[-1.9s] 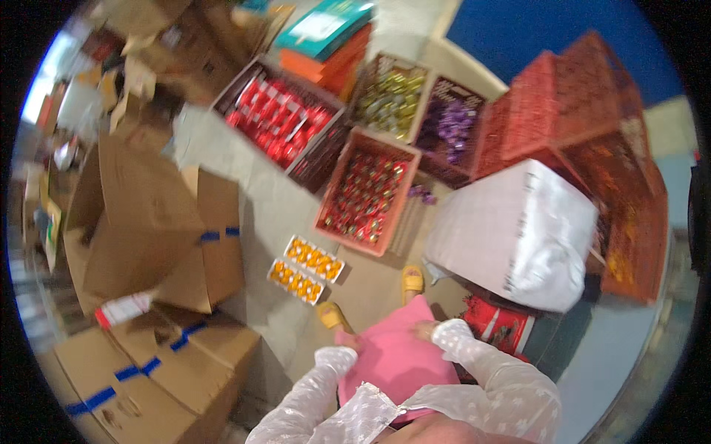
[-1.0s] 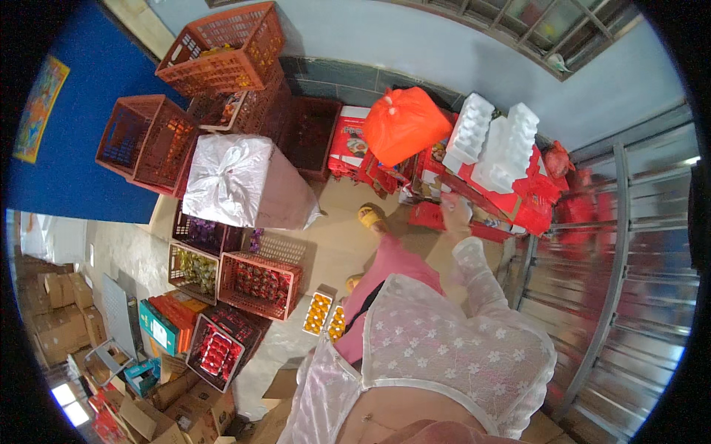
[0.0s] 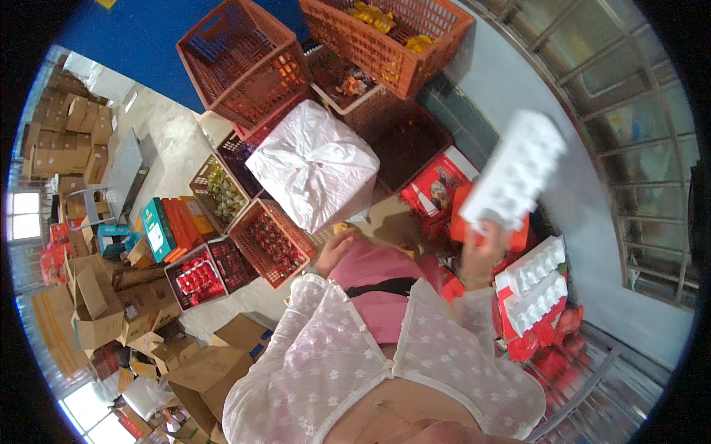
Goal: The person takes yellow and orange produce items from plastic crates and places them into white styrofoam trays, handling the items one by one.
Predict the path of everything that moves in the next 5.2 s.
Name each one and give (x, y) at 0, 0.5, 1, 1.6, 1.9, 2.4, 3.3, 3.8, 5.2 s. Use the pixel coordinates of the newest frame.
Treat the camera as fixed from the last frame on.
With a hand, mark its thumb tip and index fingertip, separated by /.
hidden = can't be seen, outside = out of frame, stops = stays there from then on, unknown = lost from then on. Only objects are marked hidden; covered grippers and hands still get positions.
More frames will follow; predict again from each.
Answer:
white styrofoam tray: (513, 172) (294, 154) (305, 172) (313, 177) (311, 164) (332, 164) (340, 167) (335, 170) (333, 161)
yellow wrapped fruit: hidden hidden (385, 27) (377, 12) (358, 32) (300, 126) stops
left hand: (350, 241)/(354, 230) (289, 163)/(278, 166) (305, 172)/(292, 168) (311, 180)/(294, 177) (315, 170)/(278, 162) (337, 168)/(301, 152) (341, 173)/(306, 156) (336, 176)/(304, 157) (337, 171)/(299, 149)
right hand: (474, 226)/(484, 224) (322, 189)/(321, 175) (398, 23)/(400, 26) (377, 6)/outside (361, 26)/(357, 21) (306, 126)/(307, 115) (310, 134)/(310, 130) (419, 37)/(421, 33) (325, 127)/(321, 116)

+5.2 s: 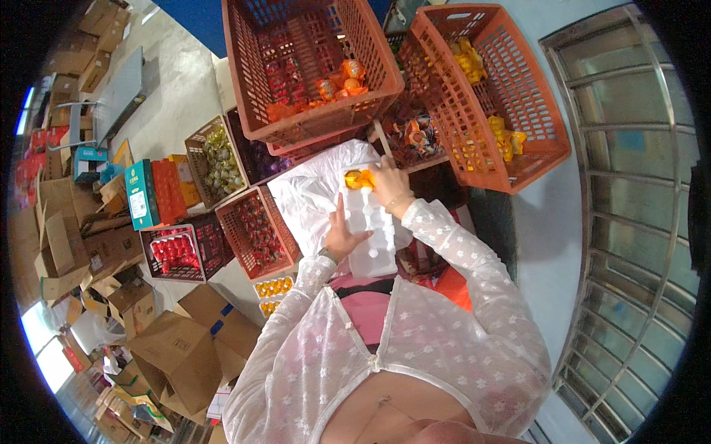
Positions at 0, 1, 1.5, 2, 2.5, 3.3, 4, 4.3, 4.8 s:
yellow wrapped fruit: (370, 179) (368, 179) (373, 181) (504, 100) (490, 127) hidden hidden hidden hidden
yellow wrapped fruit: hidden hidden hidden hidden hidden (509, 104) (383, 176) (371, 176) (369, 179)
right hand: (376, 183)/(375, 168) (376, 180)/(376, 173) (379, 184)/(378, 176) (511, 103)/(518, 102) (500, 132)/(501, 127) (504, 117)/(514, 106) (388, 181)/(389, 166) (375, 180)/(376, 169) (375, 177)/(374, 174)

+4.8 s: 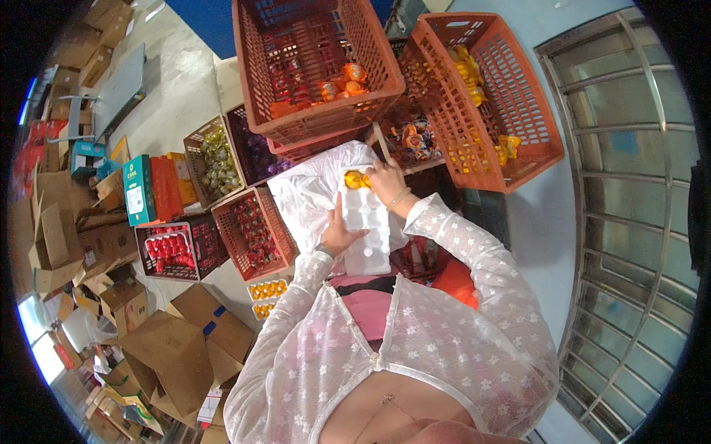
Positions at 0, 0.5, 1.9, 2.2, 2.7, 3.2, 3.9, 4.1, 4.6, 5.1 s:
white styrofoam tray: (366, 222) (366, 222) (361, 220) (365, 217) (366, 243) (366, 222) stops
yellow wrapped fruit: hidden hidden (486, 130) (435, 124) (350, 199) (348, 192) (354, 198) stops
yellow wrapped fruit: hidden hidden hidden hidden hidden hidden hidden hidden (497, 115) (410, 181)
right hand: (373, 177)/(373, 175) (374, 178)/(372, 173) (486, 125)/(498, 121) (444, 137)/(447, 119) (355, 200)/(352, 190) (349, 201)/(348, 195) (489, 146)/(491, 141) (487, 159)/(490, 155) (492, 115)/(494, 108) (427, 182)/(413, 176)

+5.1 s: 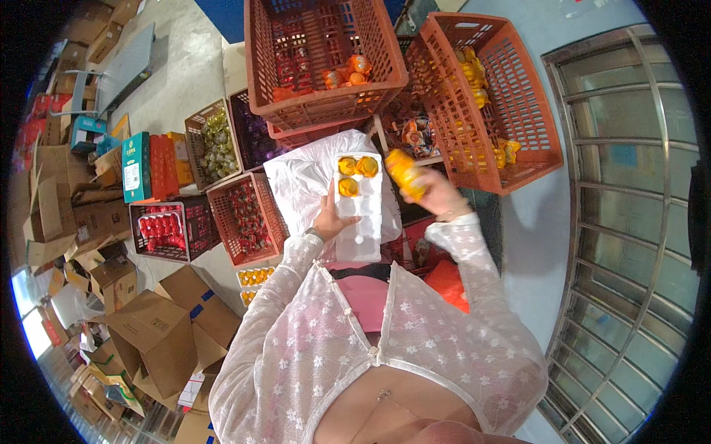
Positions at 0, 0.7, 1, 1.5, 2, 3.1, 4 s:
yellow wrapped fruit: (404, 174) (368, 189) stops
right hand: (422, 175)/(408, 170) (374, 188)/(372, 184) (371, 194)/(371, 187) (458, 110)/(454, 107) (483, 144)/(489, 145) (349, 216)/(356, 201) (344, 207)/(347, 207)

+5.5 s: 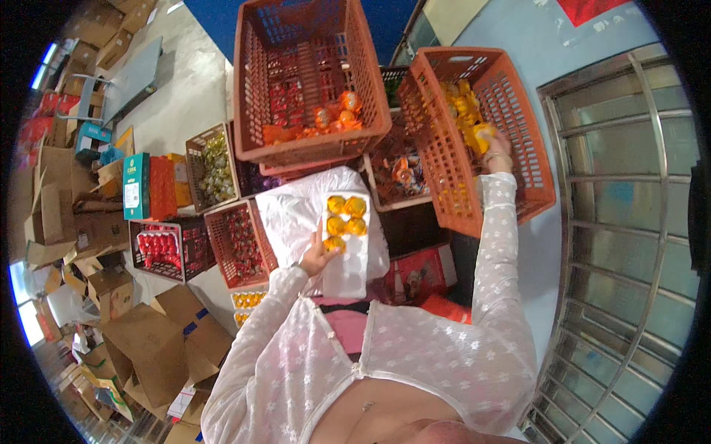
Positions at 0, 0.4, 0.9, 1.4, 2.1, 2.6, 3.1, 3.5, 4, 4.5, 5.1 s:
white styrofoam tray: (345, 244) (347, 245) (345, 249) (344, 244) (336, 238) (329, 239) (330, 237) (334, 240) (334, 241) (336, 236) (344, 244)
yellow wrapped fruit: (480, 138) (377, 231) (350, 244) (356, 245) (449, 230) (578, 244) (578, 230) stops
yellow wrapped fruit: hidden hidden hidden hidden hidden hidden hidden hidden (489, 163) (471, 205) (349, 239)
left hand: (337, 251)/(317, 224) (340, 245)/(319, 216) (340, 243)/(319, 215) (340, 242)/(319, 214) (328, 241)/(314, 216) (323, 238)/(310, 214) (321, 239)/(310, 216) (326, 244)/(313, 220) (323, 245)/(308, 222) (330, 241)/(318, 216) (339, 242)/(317, 213)
right hand: (483, 133)/(490, 128) (389, 233)/(392, 205) (354, 249)/(355, 233) (358, 251)/(361, 236) (466, 243)/(472, 225) (576, 244)/(580, 251) (572, 233)/(581, 233) (502, 195)/(506, 193) (489, 165)/(490, 167) (487, 204)/(470, 191) (352, 243)/(357, 231)

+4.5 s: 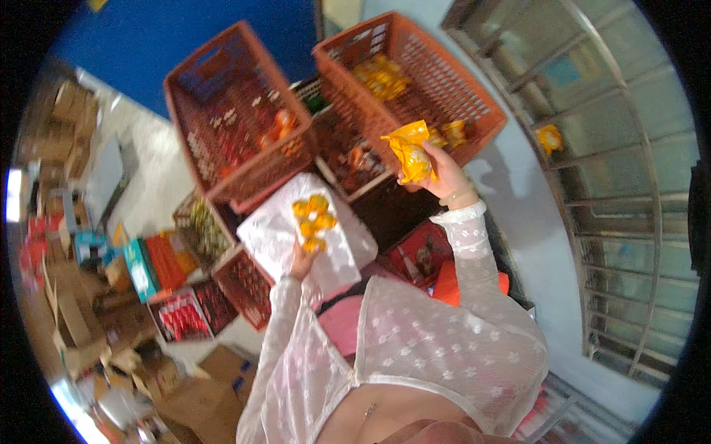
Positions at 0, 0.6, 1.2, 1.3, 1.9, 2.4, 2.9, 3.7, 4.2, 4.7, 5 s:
yellow wrapped fruit: (410, 152) (333, 236) stops
yellow wrapped fruit: hidden hidden hidden hidden hidden (415, 93) (325, 262) stops
yellow wrapped fruit: hidden hidden hidden hidden hidden hidden hidden hidden hidden (459, 131) (412, 99)
right hand: (428, 146)/(409, 142) (338, 239)/(338, 227) (336, 238)/(336, 231) (336, 237)/(336, 229) (440, 143)/(440, 140) (421, 93)/(419, 91) (330, 263)/(329, 248) (323, 262)/(325, 259) (424, 114)/(426, 116) (451, 146)/(448, 133) (419, 111)/(425, 103)

